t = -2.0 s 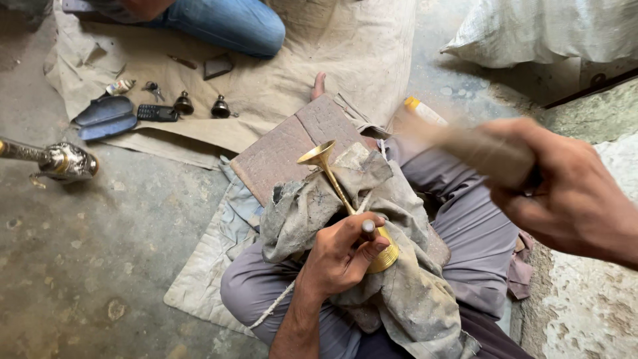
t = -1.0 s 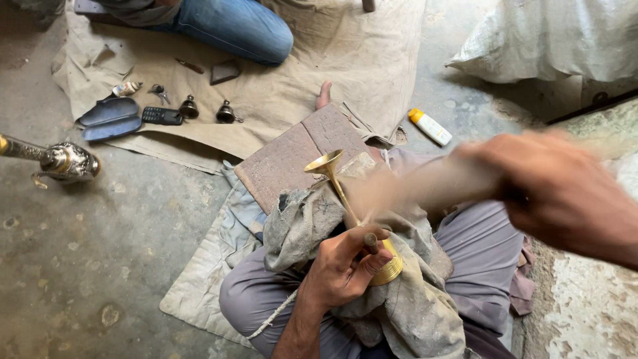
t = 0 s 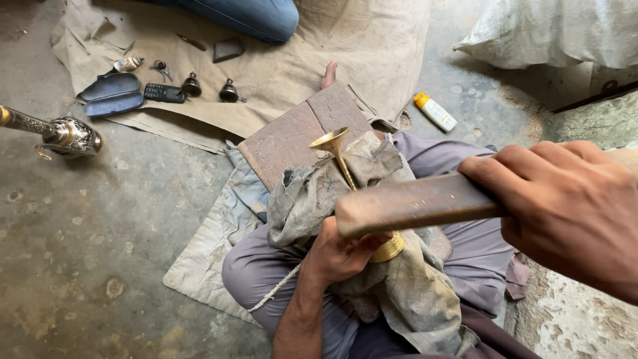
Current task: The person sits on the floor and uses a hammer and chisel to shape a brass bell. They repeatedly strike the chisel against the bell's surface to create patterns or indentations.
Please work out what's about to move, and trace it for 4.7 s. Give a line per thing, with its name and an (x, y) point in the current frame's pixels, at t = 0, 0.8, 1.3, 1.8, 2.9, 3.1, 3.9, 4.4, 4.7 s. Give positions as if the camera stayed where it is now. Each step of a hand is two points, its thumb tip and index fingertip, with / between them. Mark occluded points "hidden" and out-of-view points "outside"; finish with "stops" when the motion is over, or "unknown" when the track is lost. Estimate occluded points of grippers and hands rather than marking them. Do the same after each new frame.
wooden mallet stick: (469, 194) (500, 213) (497, 213) (503, 219) (347, 160) (369, 153) (356, 161) (359, 176) (388, 181)
small metal chisel: (358, 231) (269, 260) (268, 315) (305, 280) (339, 227) (340, 227) (340, 232) (341, 231) (343, 240)
left hand: (382, 237)/(387, 229) (284, 257)/(267, 246) (272, 308)/(258, 303) (331, 278)/(315, 270) (364, 237)/(354, 213) (363, 236)/(353, 214) (363, 242)/(349, 217) (364, 240)/(355, 224) (363, 241)/(349, 215)
right hand: (503, 198)/(475, 162) (479, 220)/(493, 206) (478, 225)/(490, 209) (478, 233)/(488, 218) (400, 197)/(392, 158) (413, 164)/(408, 145) (422, 174)/(405, 153) (408, 171)/(401, 153) (412, 165)/(406, 152)

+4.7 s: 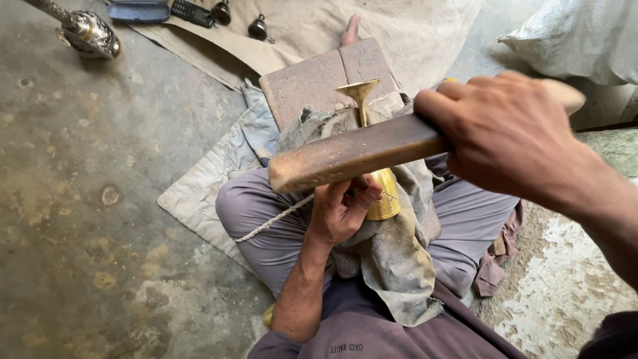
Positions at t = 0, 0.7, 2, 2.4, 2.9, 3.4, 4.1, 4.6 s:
wooden mallet stick: (419, 137) (376, 97) (370, 117) (417, 136) (452, 147) (514, 177) (483, 201) (479, 199)
small metal chisel: (360, 183) (357, 176) (355, 180) (355, 185) (291, 196) (292, 232) hidden hidden
left hand: (379, 188)/(372, 161) (375, 188)/(370, 166) (375, 188)/(369, 170) (375, 190)/(369, 180) (310, 199)/(297, 187) (310, 237)/(297, 223) outside outside
right hand: (447, 124)/(444, 111) (437, 121)/(435, 100) (427, 125)/(422, 98) (432, 126)/(436, 109) (465, 170)/(469, 140) (479, 191)/(481, 193) (466, 172)/(468, 175) (470, 165)/(473, 165)

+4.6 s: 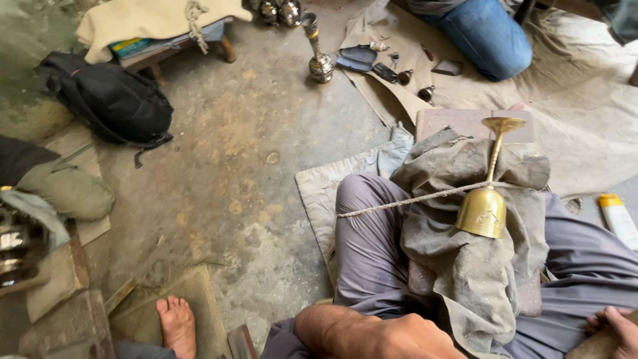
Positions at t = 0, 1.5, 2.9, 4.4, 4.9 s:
wooden mallet stick: (610, 341) outside (617, 227) (578, 269) (582, 268)
small metal chisel: hidden (510, 242) (503, 246) stops
left hand: outside (519, 257)/(518, 239) (507, 264)/(509, 249) (510, 262)/(515, 246) (507, 265)/(513, 254)
right hand: (607, 294)/(613, 297) (587, 286)/(596, 271) (577, 273)/(589, 262) (613, 299)/(607, 265) (612, 304)/(620, 279)

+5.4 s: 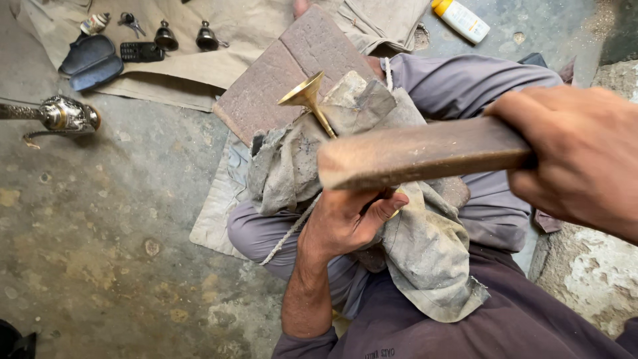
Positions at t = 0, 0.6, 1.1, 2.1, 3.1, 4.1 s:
wooden mallet stick: (469, 147) (445, 141) (426, 162) (531, 138) (546, 108) (537, 112)
small metal chisel: (364, 199) (341, 219) (346, 204) (356, 173) (406, 173) (406, 173)
left hand: (397, 201)/(393, 191) (365, 215)/(348, 204) (367, 214)/(350, 199) (375, 187)/(365, 166) (416, 193)/(414, 163) (415, 196)/(409, 170)
right hand: (521, 154)/(503, 114) (503, 167)/(455, 102) (461, 138)/(393, 106) (573, 148)/(546, 92) (546, 138)/(540, 94) (542, 135)/(535, 98)

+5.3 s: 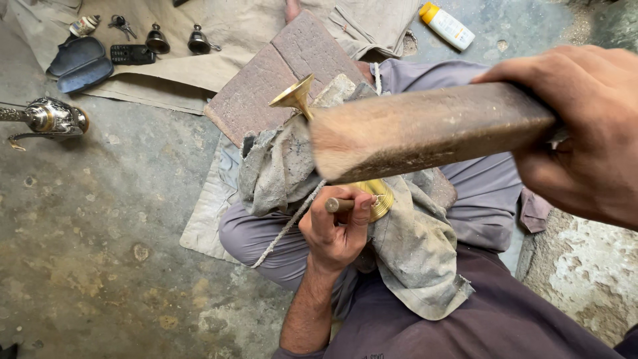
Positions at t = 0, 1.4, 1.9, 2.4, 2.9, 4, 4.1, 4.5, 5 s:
wooden mallet stick: (474, 122) (465, 136) (525, 135) (515, 128) (539, 138) (502, 185) (546, 169) (568, 176) (537, 208)
small metal chisel: (347, 204) (347, 213) (270, 236) (346, 181) (386, 176) (402, 198) (395, 189) (396, 196) (396, 210)
left hand: (367, 198)/(348, 194) (369, 198)/(355, 183) (283, 229)/(267, 223) (361, 197)/(343, 154) (378, 202)/(387, 164) (372, 207)/(411, 188) (370, 207)/(403, 180) (368, 207)/(401, 185) (371, 213)/(398, 201)
right hand: (519, 125)/(493, 79) (533, 133)/(486, 80) (502, 167)/(521, 144) (481, 167)/(496, 144) (482, 170)/(497, 160) (481, 180)/(505, 170) (486, 177)/(510, 167) (483, 182)/(512, 164) (478, 187)/(509, 168)

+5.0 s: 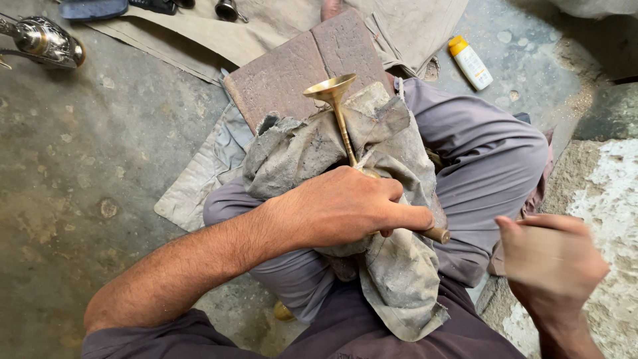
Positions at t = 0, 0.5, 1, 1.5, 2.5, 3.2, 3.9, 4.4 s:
wooden mallet stick: (543, 257) (573, 262) (590, 271) (517, 218) (438, 182) (396, 210) (388, 205) (378, 225)
small metal chisel: (421, 229) (419, 222) (409, 224) (363, 222) (343, 209) hidden hidden hidden
left hand: (393, 227)/(425, 221) (390, 226)/(425, 216) (385, 228)/(417, 220) (365, 220)/(375, 212) (362, 212)/(344, 198) (351, 212)/(337, 210) (352, 210)/(345, 208) (364, 210)/(345, 210)
right hand: (491, 227)/(525, 216) (517, 229)/(551, 215) (515, 241)/(552, 225) (511, 226)/(537, 207) (500, 181)/(438, 129) (420, 204)/(364, 155) (418, 196)/(349, 157) (399, 225)/(323, 186)

